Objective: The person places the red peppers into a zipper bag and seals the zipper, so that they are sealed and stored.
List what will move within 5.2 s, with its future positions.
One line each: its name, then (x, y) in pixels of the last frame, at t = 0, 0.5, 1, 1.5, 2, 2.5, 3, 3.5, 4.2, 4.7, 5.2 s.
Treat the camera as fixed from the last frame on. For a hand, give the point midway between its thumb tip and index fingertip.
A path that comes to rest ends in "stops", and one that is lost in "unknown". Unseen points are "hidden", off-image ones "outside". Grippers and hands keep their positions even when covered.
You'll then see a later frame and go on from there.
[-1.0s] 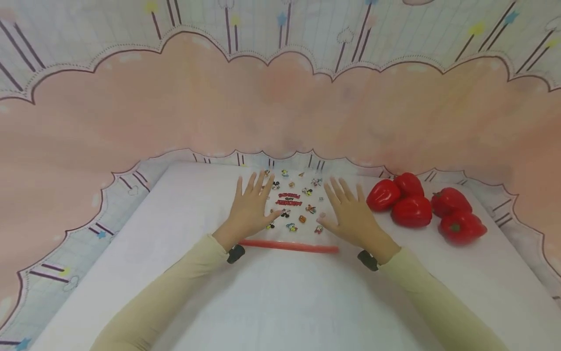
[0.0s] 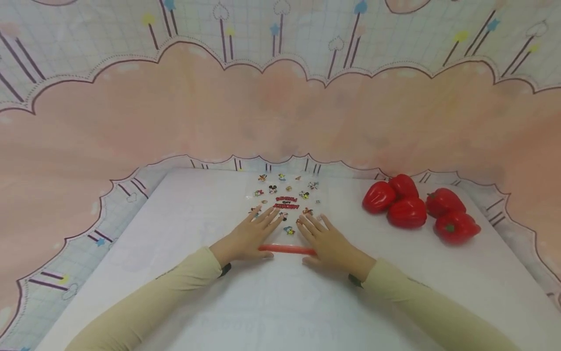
clear cartoon-print zipper bag: (286, 210) (286, 209) (285, 209) (287, 210) (287, 213) (285, 212) (278, 212) (266, 220) (258, 230) stops
left hand: (273, 236) (269, 237) (268, 228) (273, 228) (290, 226) (284, 206) (283, 209) (294, 222) (297, 220) (295, 223) (286, 208)
right hand: (294, 242) (295, 241) (295, 233) (302, 223) (307, 215) (310, 210) (316, 207) (312, 208) (302, 194) (306, 190) (300, 193)

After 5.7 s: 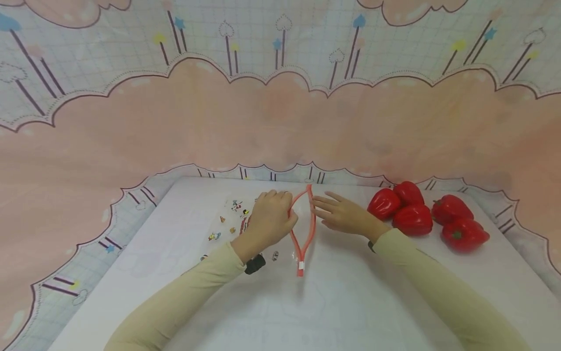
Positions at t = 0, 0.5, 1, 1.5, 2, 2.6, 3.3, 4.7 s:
clear cartoon-print zipper bag: (258, 230) (257, 227) (251, 226) (244, 223) (237, 220) (229, 219) stops
left hand: (284, 211) (276, 205) (276, 206) (269, 199) (259, 193) (249, 194) stops
right hand: (311, 219) (310, 222) (316, 222) (364, 205) (402, 197) (418, 210) (416, 218) (413, 222)

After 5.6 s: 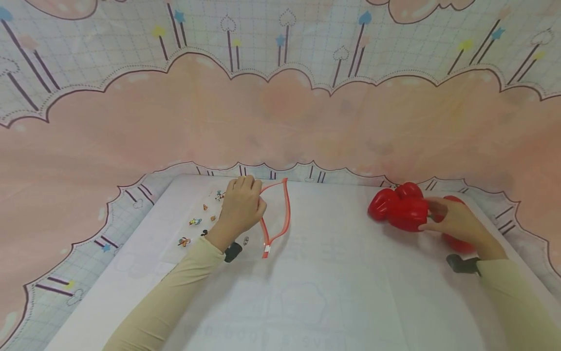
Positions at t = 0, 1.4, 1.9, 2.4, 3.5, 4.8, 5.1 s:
clear cartoon-print zipper bag: (231, 219) (235, 220) (239, 219) (241, 220) stops
red bell pepper: (407, 214) (331, 200) (306, 203) (289, 216) (286, 221) stops
left hand: (252, 193) (259, 194) (263, 194) (265, 193) (268, 199) stops
right hand: (412, 213) (337, 198) (311, 200) (292, 212) (291, 214) (347, 199) (371, 196)

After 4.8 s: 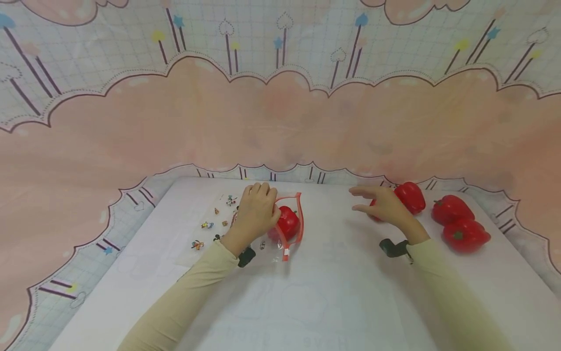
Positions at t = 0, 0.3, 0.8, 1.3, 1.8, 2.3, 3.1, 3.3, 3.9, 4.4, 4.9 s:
right hand: (346, 199) (370, 196) (390, 194) (394, 200) (390, 203) (393, 204) (387, 203) (388, 204) (386, 205) stops

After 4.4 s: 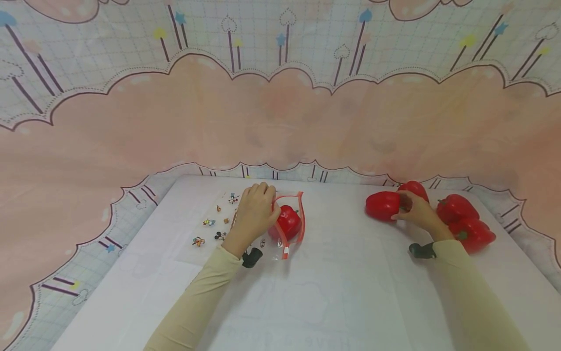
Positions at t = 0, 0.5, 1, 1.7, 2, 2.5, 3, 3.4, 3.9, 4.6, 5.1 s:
red bell pepper: (285, 222) (285, 222) (285, 222) (285, 222) (285, 222) (285, 222) (285, 222) (278, 224) (271, 230) hidden hidden
red bell pepper: (382, 206) (383, 206) (382, 208) (357, 213) (343, 214) (324, 218) (315, 219) (307, 218) (300, 216) (292, 220) (290, 219)
right hand: (386, 204) (387, 206) (386, 206) (362, 211) (347, 212) (328, 216) (319, 217) (311, 215) (306, 214) (294, 218) (293, 215)

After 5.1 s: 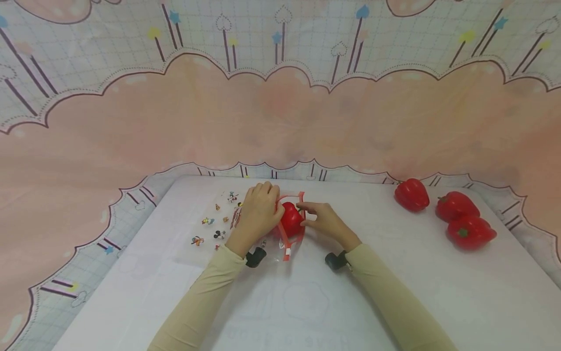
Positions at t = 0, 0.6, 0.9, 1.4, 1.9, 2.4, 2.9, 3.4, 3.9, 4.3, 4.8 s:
right hand: (292, 214) (296, 208) (297, 207) (310, 202) (338, 191) (371, 184) (399, 178) (416, 181) (418, 187) (418, 192) (415, 195)

